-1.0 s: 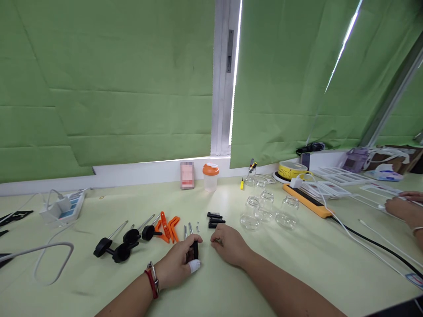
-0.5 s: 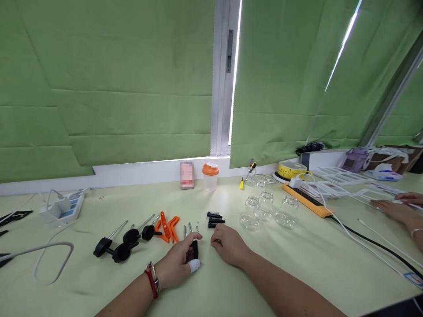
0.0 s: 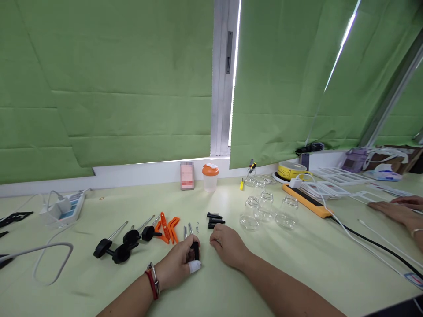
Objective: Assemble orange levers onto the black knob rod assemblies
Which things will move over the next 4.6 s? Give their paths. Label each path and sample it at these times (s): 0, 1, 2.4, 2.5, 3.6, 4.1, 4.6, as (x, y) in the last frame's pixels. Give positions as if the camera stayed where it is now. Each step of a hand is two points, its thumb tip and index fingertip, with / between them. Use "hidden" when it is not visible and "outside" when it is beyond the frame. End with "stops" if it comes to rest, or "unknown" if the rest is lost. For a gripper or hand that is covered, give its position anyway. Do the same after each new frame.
small metal screw: hidden hidden (214, 237) (214, 237) (209, 232) (206, 236) (202, 238)
right hand: (214, 240)/(211, 246) (204, 242)/(200, 248) (214, 243)/(211, 235) (215, 243)/(211, 237) (212, 233)/(206, 233) (210, 234)/(205, 231) (206, 238)/(202, 235)

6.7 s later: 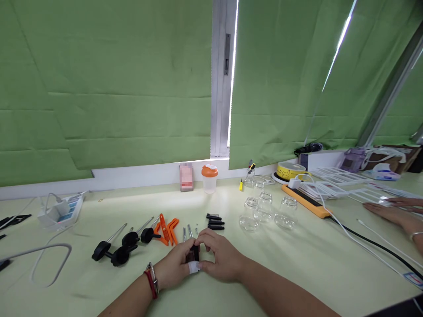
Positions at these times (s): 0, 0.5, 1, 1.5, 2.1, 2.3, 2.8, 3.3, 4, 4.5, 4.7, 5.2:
black plastic lever piece: (196, 253) (194, 260) (187, 262) (183, 265) (185, 271) stops
black plastic lever piece: (215, 227) (215, 227) (215, 227) (215, 227) (215, 227) (215, 227) (215, 227) (213, 232) (203, 246) (199, 254) (199, 256) (199, 257)
left hand: (204, 265)/(203, 255) (198, 251)/(199, 255) (189, 253)/(187, 257) (179, 256)/(183, 258) (176, 256)/(178, 258) (176, 256)/(178, 259) (174, 257)/(177, 257) (175, 252)/(179, 254) (188, 247)/(193, 241) (198, 253)/(198, 257) (197, 250)/(195, 256) (197, 250)/(193, 258)
right hand: (203, 268)/(195, 248) (197, 283)/(191, 248) (189, 286)/(188, 250) (189, 283)/(188, 254) (191, 279)/(189, 256) (194, 269)/(192, 252) (221, 231)/(216, 228) (220, 235)/(211, 232) (210, 248)/(204, 247) (207, 254)/(202, 253) (216, 231)/(210, 231) (219, 229)/(213, 228)

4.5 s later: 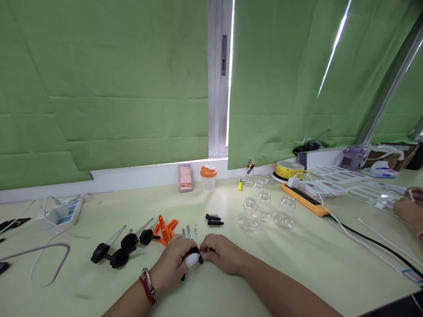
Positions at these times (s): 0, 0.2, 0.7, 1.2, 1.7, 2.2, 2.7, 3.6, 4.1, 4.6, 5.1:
right hand: (206, 254)/(201, 253) (215, 231)/(209, 231) (218, 229)/(212, 229) (217, 229)/(211, 230) (217, 235)/(211, 237) (216, 236)/(210, 235) (214, 240)/(210, 236) (215, 241)/(213, 235) (214, 239)/(214, 232) (215, 235)/(214, 230) (217, 235)/(217, 235)

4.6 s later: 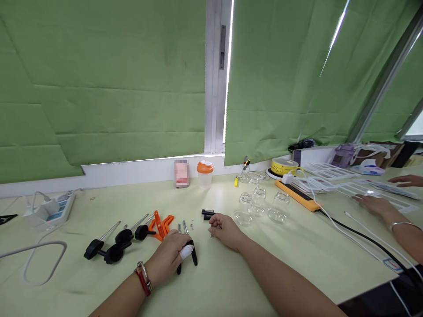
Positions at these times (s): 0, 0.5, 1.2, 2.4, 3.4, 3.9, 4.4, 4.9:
right hand: (210, 230)/(210, 225) (212, 231)/(213, 230) (212, 235)/(209, 236) stops

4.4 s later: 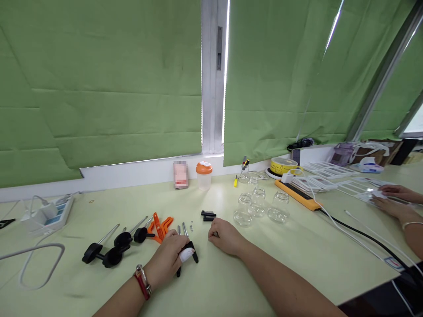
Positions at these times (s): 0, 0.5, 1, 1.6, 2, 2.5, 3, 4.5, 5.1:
right hand: (211, 238)/(209, 241) (211, 237)/(209, 241) (211, 238)/(209, 241) (211, 238)/(209, 241) (211, 238)/(209, 242) (210, 239)/(208, 242) (210, 239)/(208, 242) (208, 239)/(206, 243) (199, 241)/(197, 245)

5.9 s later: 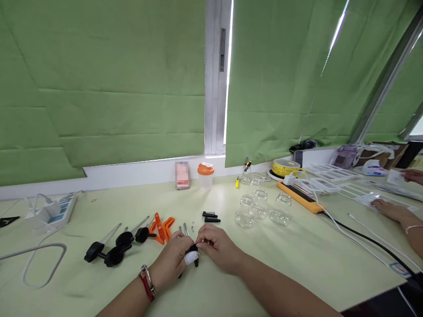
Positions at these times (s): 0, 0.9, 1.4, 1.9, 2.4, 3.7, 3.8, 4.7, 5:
small metal screw: hidden hidden hidden hidden (212, 233) (204, 232) (204, 232) (201, 236) (198, 238)
right hand: (200, 245)/(196, 249) (200, 245)/(196, 250) (200, 246)/(196, 249) (202, 250)/(194, 245) (215, 233)/(209, 229) (209, 233)/(200, 231) (208, 232)/(200, 231) (205, 234)/(200, 229) (202, 237)/(197, 232)

